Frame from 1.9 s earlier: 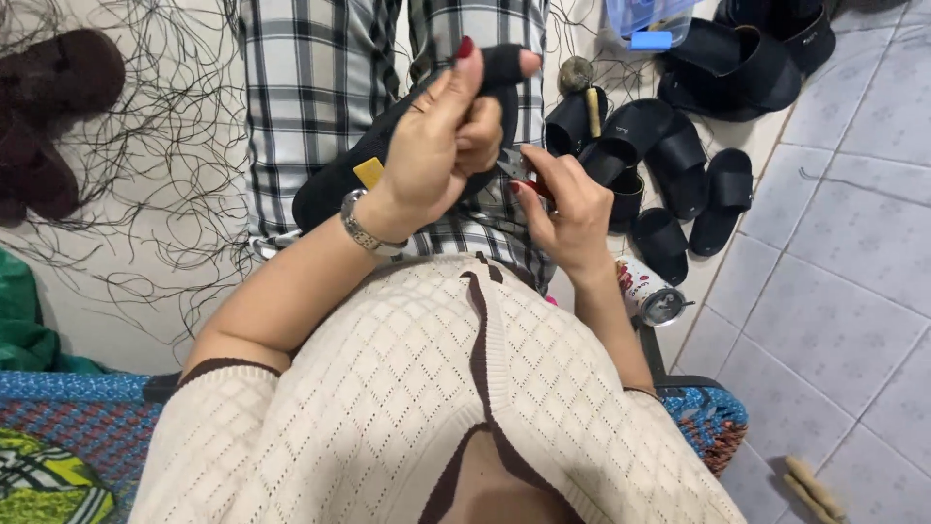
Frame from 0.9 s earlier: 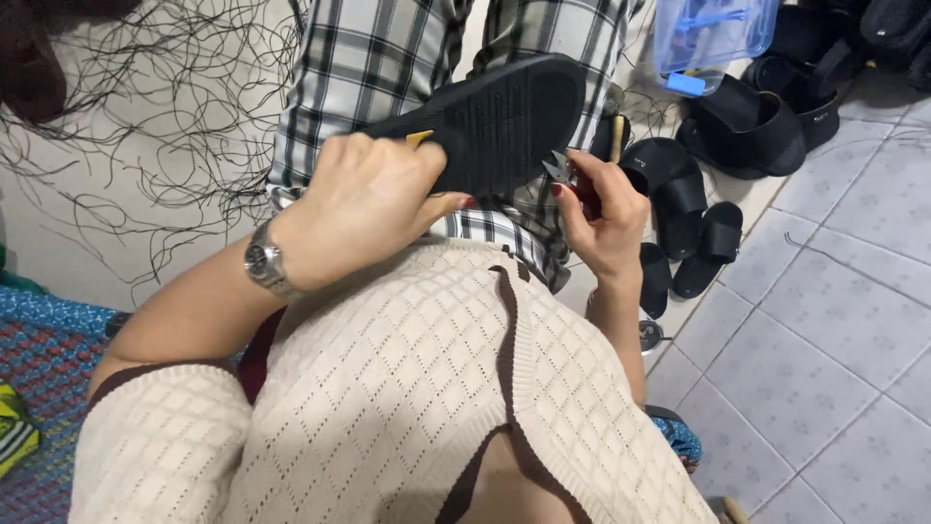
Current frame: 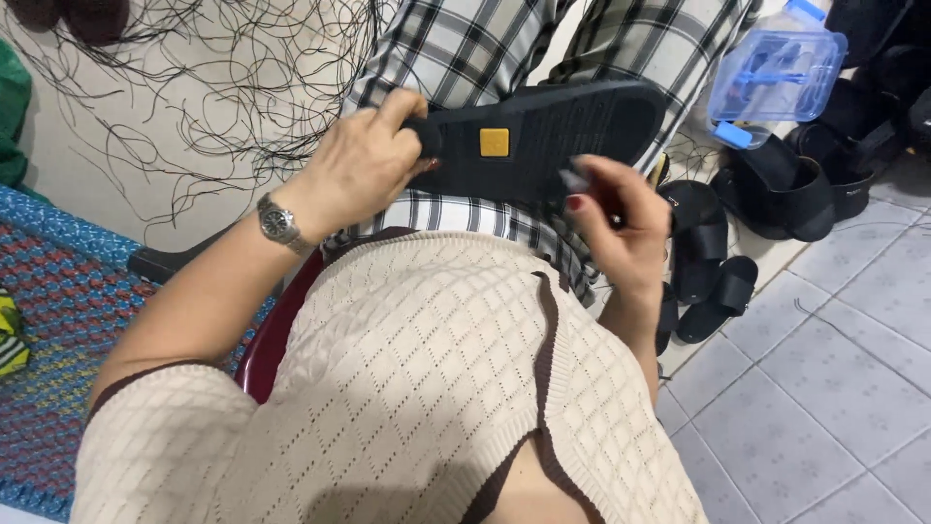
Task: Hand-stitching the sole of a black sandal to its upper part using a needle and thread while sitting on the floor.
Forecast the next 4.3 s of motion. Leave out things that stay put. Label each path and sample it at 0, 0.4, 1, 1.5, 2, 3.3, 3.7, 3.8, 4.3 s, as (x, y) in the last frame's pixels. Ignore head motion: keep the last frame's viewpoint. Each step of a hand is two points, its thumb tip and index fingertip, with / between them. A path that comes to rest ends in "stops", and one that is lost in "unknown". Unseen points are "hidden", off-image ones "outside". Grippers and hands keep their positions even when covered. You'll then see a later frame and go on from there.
black sandal with yellow sole label: (531, 141) (534, 131) (526, 120) (520, 101) hidden hidden hidden hidden hidden
red thread snips: (579, 183) (427, 151) (404, 135) (668, 88) hidden (677, 25) stops
black sandal with tan-edged strap: hidden hidden hidden hidden hidden hidden (705, 229) (712, 232) (832, 275)
wooden-handled stitching awl: (659, 170) (659, 170) (659, 170) (659, 170) (659, 170) hidden hidden hidden (767, 347)
left hand: (425, 153)/(405, 150) (345, 118)/(352, 132) (354, 156)/(345, 158) (369, 123)/(347, 121) (298, 18)/outside (434, 66)/outside (441, 58)/outside (471, 53)/outside (659, 221)/(748, 142)
right hand: (576, 201)/(587, 162) (441, 162)/(438, 132) (422, 146)/(413, 136) (645, 87)/(697, 78) (845, 227)/(889, 221) unknown

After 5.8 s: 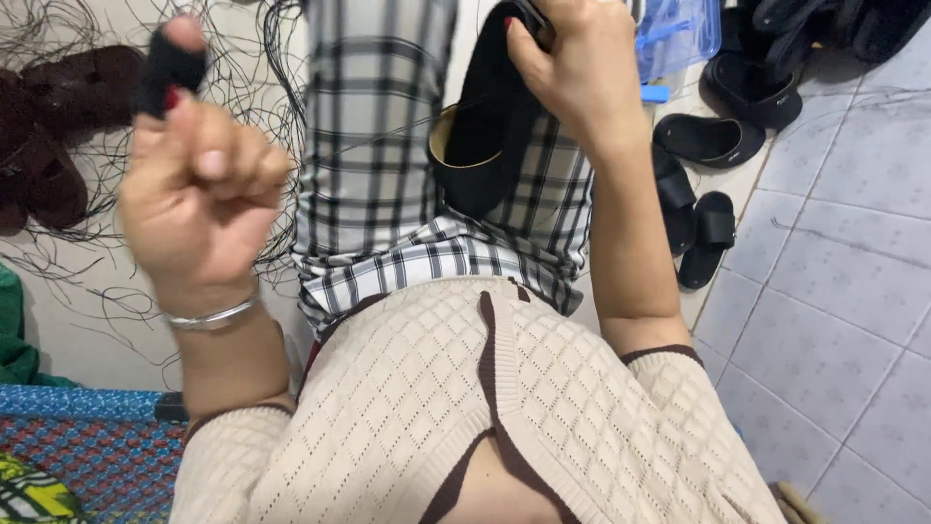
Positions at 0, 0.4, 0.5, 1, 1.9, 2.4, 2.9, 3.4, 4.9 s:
black sandal with tan-edged strap: (492, 109) (455, 114) (455, 114) (458, 95) (447, 92) (438, 90) (466, 56) stops
wooden-handled stitching awl: hidden hidden hidden (511, 44) (506, 59) (485, 64) (495, 52) (519, 71) (711, 79)
black stitching thread: hidden (440, 139) (444, 137) (413, 106) (434, 115) (426, 126) (454, 109) (472, 111) (544, 116)
left hand: (175, 106)/(178, 87) (52, 166)/(30, 158) (131, 95)/(83, 100) (462, 48)/(444, 25) (464, 51)/(443, 47) (466, 53)/(439, 56) (457, 115)/(432, 124) (451, 129)/(462, 116) (225, 26)/(209, 59)
right hand: (515, 33)/(525, 7) (547, 132)/(520, 79) (536, 127)/(505, 84) (540, 122)/(504, 80) (538, 136)/(500, 93) (519, 144)/(490, 105) (516, 130)/(510, 102) (531, 139)/(525, 114) (730, 139)/(747, 126)

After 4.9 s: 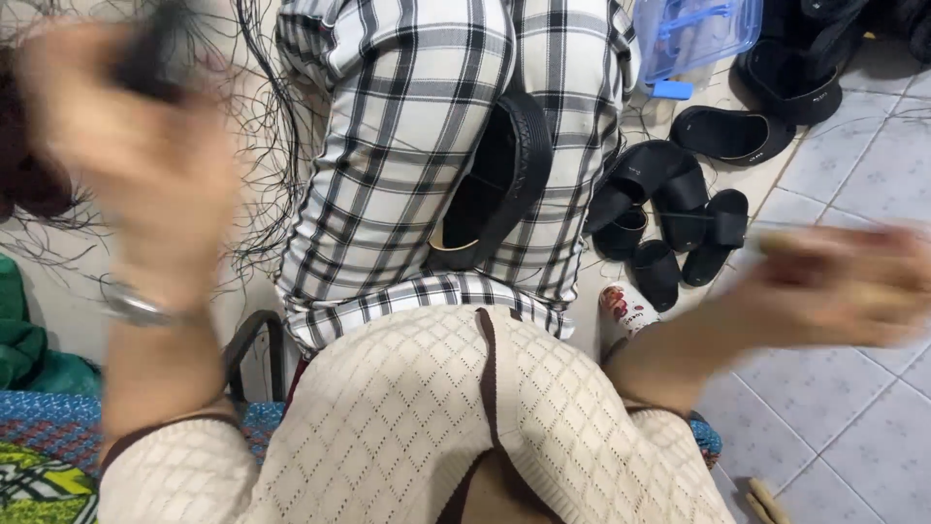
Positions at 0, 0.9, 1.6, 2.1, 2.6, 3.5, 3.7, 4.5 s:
black sandal with tan-edged strap: (495, 182) (514, 182) (506, 125) (506, 125) (506, 125) (511, 133) (506, 126) (521, 124)
wooden-handled stitching awl: (793, 243) (594, 221) (529, 280) (625, 202) (581, 198) (556, 201) (547, 184) (559, 192)
black stitching thread: (582, 215) (540, 207) (500, 252) (457, 161) (465, 154) hidden hidden (495, 166)
left hand: (209, 72)/(190, 111) (499, 168)/(455, 190) (499, 212)/(451, 229) (341, 180)/(189, 93) (95, 41)/(88, 19) (483, 156)/(477, 127) (473, 156)/(473, 106) (477, 190)/(485, 177)
right hand: (784, 245)/(808, 243) (543, 191)/(558, 190) (510, 289)/(498, 280) (597, 222)/(597, 165) (564, 197)/(537, 168) (547, 209)/(517, 172) (533, 187)/(513, 160) (552, 198)/(552, 184)

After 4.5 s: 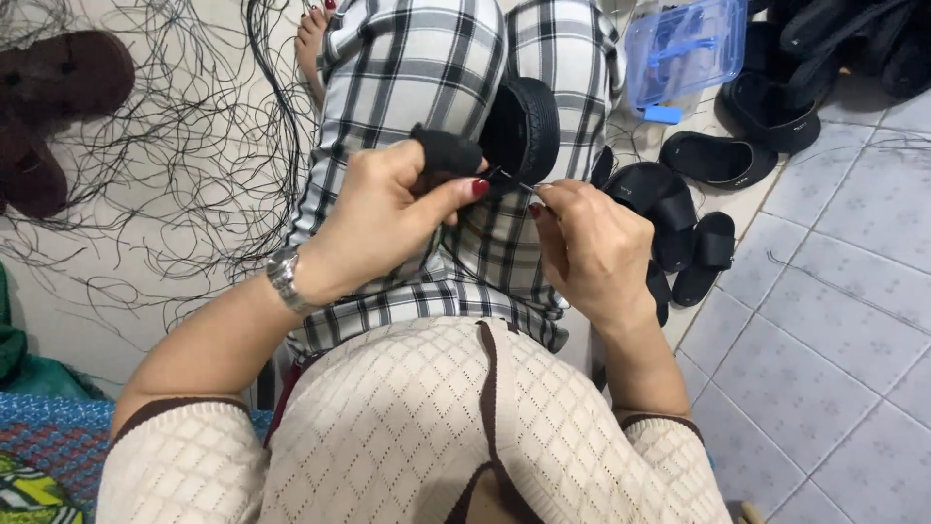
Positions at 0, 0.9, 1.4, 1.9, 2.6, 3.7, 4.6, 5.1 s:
black sandal with tan-edged strap: (516, 138) (527, 153) (517, 143) (513, 144) (501, 142) (508, 137) (491, 155) (491, 155)
wooden-handled stitching awl: (553, 202) (626, 237) (518, 251) (546, 283) (906, 316) (574, 208) (580, 306) (573, 217)
black stitching thread: (492, 178) (553, 225) (504, 208) (525, 275) (583, 199) (510, 204) (472, 263) hidden
left hand: (474, 200)/(482, 188) (499, 202)/(503, 178) (458, 235)/(472, 168) (469, 203)/(456, 205) unknown
right hand: (546, 209)/(546, 194) (581, 242)/(587, 236) (490, 203)/(493, 199) (497, 298)/(497, 265) (914, 282)/(918, 289) (524, 194)/(540, 155) (558, 312)/(529, 297) (562, 218)/(524, 183)

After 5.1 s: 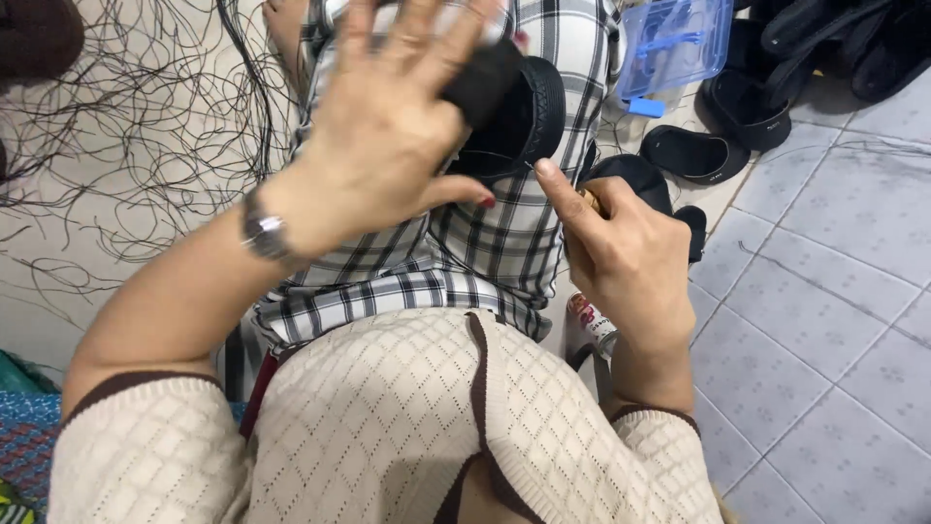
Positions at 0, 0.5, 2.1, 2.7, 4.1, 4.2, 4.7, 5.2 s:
wooden-handled stitching awl: (586, 199) (565, 186) (614, 224) (827, 251) (557, 260) (501, 293) (580, 204) (570, 217)
black stitching thread: hidden hidden (551, 205) (616, 186) (496, 218) (472, 251) (464, 158) (473, 163)
left hand: (480, 185)/(440, 125) (489, 164)/(480, 122) (501, 175)/(509, 139) outside (489, 173)/(463, 170) (489, 187)/(456, 188) (369, 125)/(255, 71) (499, 157)/(481, 139)
right hand: (572, 201)/(541, 162) (547, 190)/(529, 158) (570, 237)/(574, 232) (852, 215)/(853, 225) (508, 252)/(503, 234) (500, 321)/(473, 284) (564, 203)/(536, 165) (562, 229)/(532, 174)

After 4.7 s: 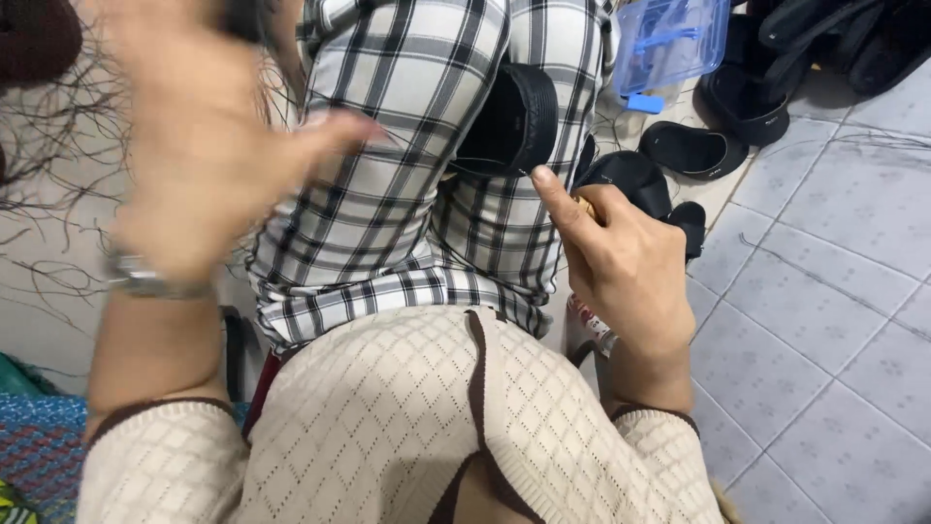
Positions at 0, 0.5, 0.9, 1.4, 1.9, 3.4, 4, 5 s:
black sandal with tan-edged strap: (509, 122) (523, 136) (518, 116) (520, 132) (532, 140) (520, 144) (516, 131) (526, 129)
wooden-handled stitching awl: (583, 207) (573, 220) (562, 186) (556, 211) (602, 257) (558, 226) (541, 326) (570, 197)
black stitching thread: (465, 160) (475, 165) (483, 169) (494, 175) (543, 220) (513, 203) (487, 266) hidden
left hand: (369, 127)/(254, 74) (501, 159)/(483, 141) (505, 152)/(495, 115) (482, 197)/(491, 176) (506, 189)/(493, 180) (490, 173)/(454, 185) (431, 162)/(390, 169) (494, 160)/(494, 133)
right hand: (566, 206)/(538, 168) (564, 232)/(534, 177) (544, 196)/(532, 159) (543, 205)/(543, 188) (554, 248)/(559, 224) (525, 211)/(533, 216) (548, 326)/(509, 310) (567, 210)/(543, 164)

